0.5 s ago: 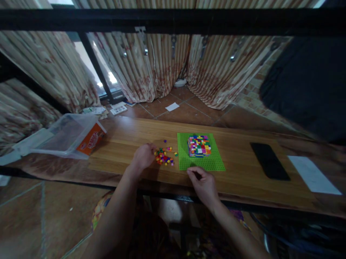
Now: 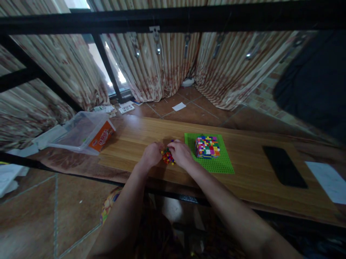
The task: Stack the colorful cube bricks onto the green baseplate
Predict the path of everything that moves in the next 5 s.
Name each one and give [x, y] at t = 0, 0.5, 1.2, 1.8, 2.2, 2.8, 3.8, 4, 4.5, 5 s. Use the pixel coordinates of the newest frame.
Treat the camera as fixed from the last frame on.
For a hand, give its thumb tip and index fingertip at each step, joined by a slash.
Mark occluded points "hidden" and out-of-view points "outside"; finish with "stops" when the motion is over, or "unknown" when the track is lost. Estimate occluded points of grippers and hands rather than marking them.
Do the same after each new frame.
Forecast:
small purple brick: hidden hidden [225, 157] [216, 148] [216, 148] [216, 147] hidden hidden hidden hidden
small yellow-green brick: [183, 153] [183, 153] [183, 153] [183, 153] [183, 153] [183, 153] [183, 153] [182, 154] [188, 163] [223, 154]
right hand: [171, 148]/[167, 150] [171, 148]/[167, 149] [227, 156]/[222, 154] [217, 150]/[215, 149] [219, 150]/[217, 149] [216, 148]/[218, 148] [185, 155]/[181, 155] [183, 156]/[182, 155] [188, 163]/[186, 164] [224, 153]/[222, 152]

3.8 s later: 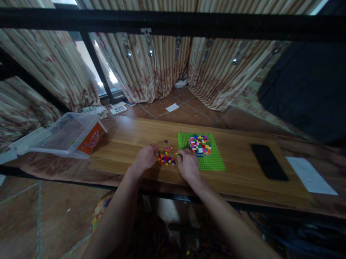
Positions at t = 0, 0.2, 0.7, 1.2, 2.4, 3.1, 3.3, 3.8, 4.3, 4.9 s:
small yellow-green brick: [176, 154] [176, 154] [181, 163] [214, 153] [209, 147] [207, 145] [207, 145] hidden hidden hidden
right hand: [179, 155]/[175, 155] [177, 156]/[176, 156] [182, 163]/[180, 164] [215, 152]/[214, 151] [210, 147]/[212, 147] [208, 145]/[210, 146] [207, 145]/[209, 145] [209, 150]/[208, 150] [167, 153]/[163, 154] [167, 152]/[164, 154]

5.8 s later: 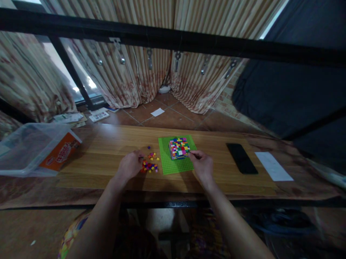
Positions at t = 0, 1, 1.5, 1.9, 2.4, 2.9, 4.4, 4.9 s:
small green brick: [188, 153] [186, 153] [186, 153] [184, 152] [182, 156] [170, 171] [186, 151] [187, 151]
left hand: [140, 159]/[144, 158] [140, 159]/[144, 158] [140, 159]/[144, 158] [141, 159]/[145, 158] [148, 158]/[150, 157] [170, 171]/[172, 165] [171, 166]/[171, 156] [173, 168]/[174, 154]
right hand: [189, 153]/[188, 153] [187, 151]/[187, 153] [188, 152]/[187, 153] [187, 151]/[185, 153] [183, 158]/[180, 159] [170, 173]/[166, 171] [188, 151]/[187, 151] [189, 151]/[187, 152]

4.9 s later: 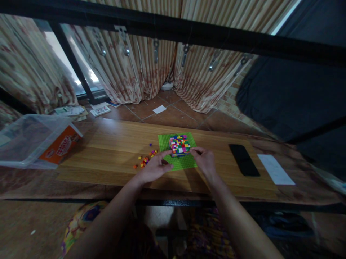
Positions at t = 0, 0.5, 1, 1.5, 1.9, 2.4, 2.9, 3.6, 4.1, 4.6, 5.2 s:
small red brick: hidden hidden hidden hidden hidden hidden [150, 160] [190, 154] [189, 148] stops
left hand: [174, 166]/[175, 153] [174, 167]/[174, 153] [160, 153]/[159, 147] [143, 146]/[143, 142] [142, 145]/[142, 143] [142, 145]/[143, 142] [143, 145]/[143, 143] [146, 145]/[144, 143] [149, 146]/[149, 144] [149, 147]/[149, 144] [158, 151]/[157, 147]
right hand: [191, 150]/[189, 151] [190, 149]/[191, 152] [187, 163]/[186, 165] [162, 172]/[160, 173] [158, 169]/[155, 167] [151, 165]/[149, 164] [150, 163]/[149, 163] [191, 155]/[190, 153] [190, 150]/[188, 149] [193, 148]/[191, 147] [189, 146]/[190, 146]

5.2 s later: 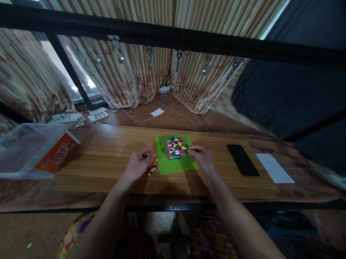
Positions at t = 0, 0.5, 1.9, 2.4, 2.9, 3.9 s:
pile of loose colorful bricks: [151, 167] [150, 161] [110, 158] [117, 155] [120, 157] [128, 161]
left hand: [157, 155]/[156, 151] [157, 160]/[156, 149] [121, 149]/[121, 148] [124, 155]/[112, 150] [118, 147]/[107, 142] [196, 144]/[188, 135]
right hand: [187, 149]/[188, 149] [186, 148]/[186, 148] [196, 164]/[193, 159] [196, 164]/[194, 159] [196, 163]/[192, 158] [201, 176]/[197, 171]

